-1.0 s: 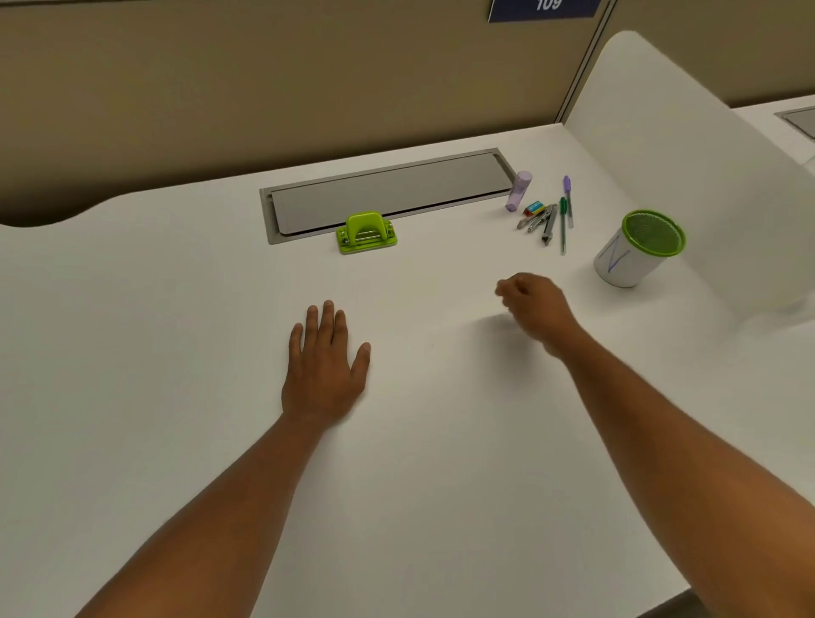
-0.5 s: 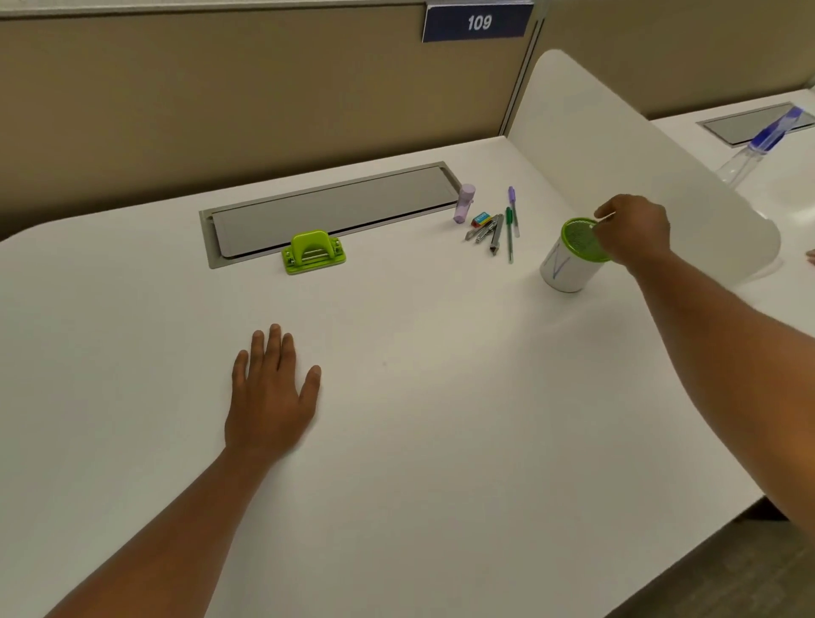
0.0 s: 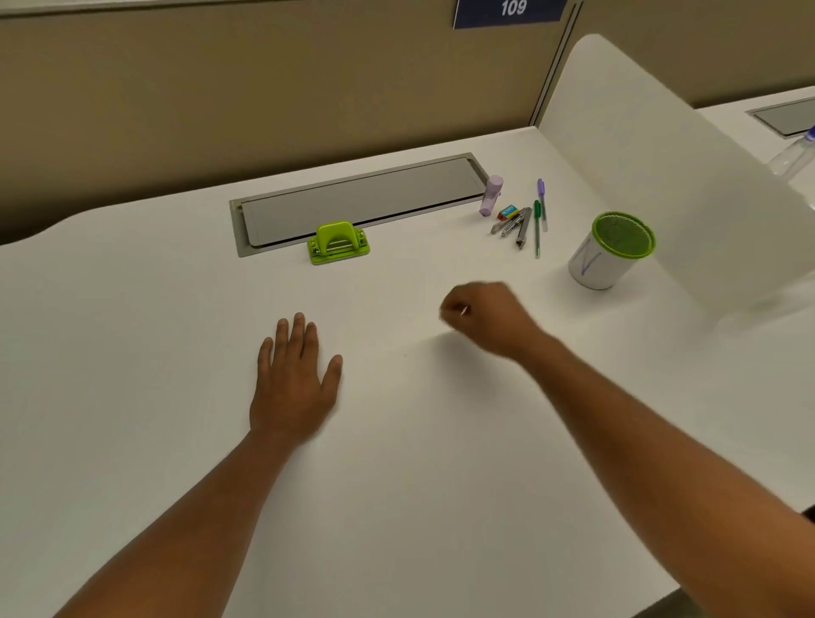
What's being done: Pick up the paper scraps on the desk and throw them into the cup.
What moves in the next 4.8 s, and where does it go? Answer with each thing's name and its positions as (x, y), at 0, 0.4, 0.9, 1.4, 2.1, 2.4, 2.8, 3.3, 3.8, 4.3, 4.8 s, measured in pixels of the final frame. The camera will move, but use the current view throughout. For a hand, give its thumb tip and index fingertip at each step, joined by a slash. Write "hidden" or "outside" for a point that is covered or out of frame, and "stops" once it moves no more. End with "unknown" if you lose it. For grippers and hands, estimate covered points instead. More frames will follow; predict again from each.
tiny white paper scrap: (402, 354) (405, 355) (409, 355) (412, 355) (458, 312) (479, 299) (471, 298) (506, 265) (611, 231) hidden hidden
right hand: (448, 316)/(446, 317) (415, 350)/(411, 353) (422, 348)/(428, 351) (421, 353)/(418, 357) (464, 307)/(465, 314) (485, 293)/(484, 298) (478, 292)/(479, 295) (513, 264)/(521, 275) (622, 231)/(621, 235) (524, 271)/(519, 267) (479, 293)/(480, 296)

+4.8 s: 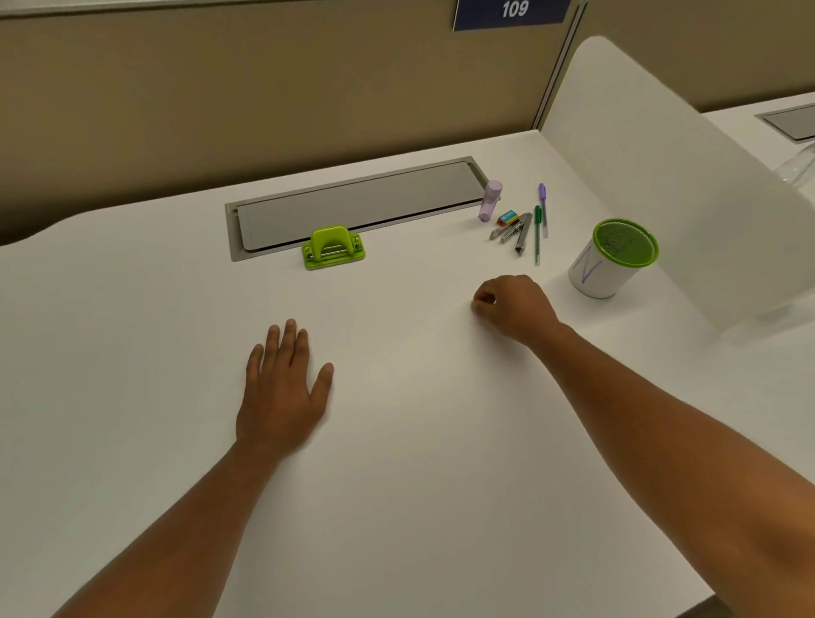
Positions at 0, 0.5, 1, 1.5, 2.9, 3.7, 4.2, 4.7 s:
tiny white paper scrap: hidden (471, 310) (546, 303) (531, 302) (625, 231) hidden hidden hidden
tiny white paper scrap: hidden hidden hidden hidden hidden hidden (531, 299) (586, 234)
right hand: (477, 301)/(478, 304) (484, 301)/(491, 302) (559, 299)/(553, 307) (541, 302)/(548, 308) (631, 230)/(633, 235) (541, 286)/(549, 297) (538, 294)/(540, 300) (598, 231)/(601, 241)

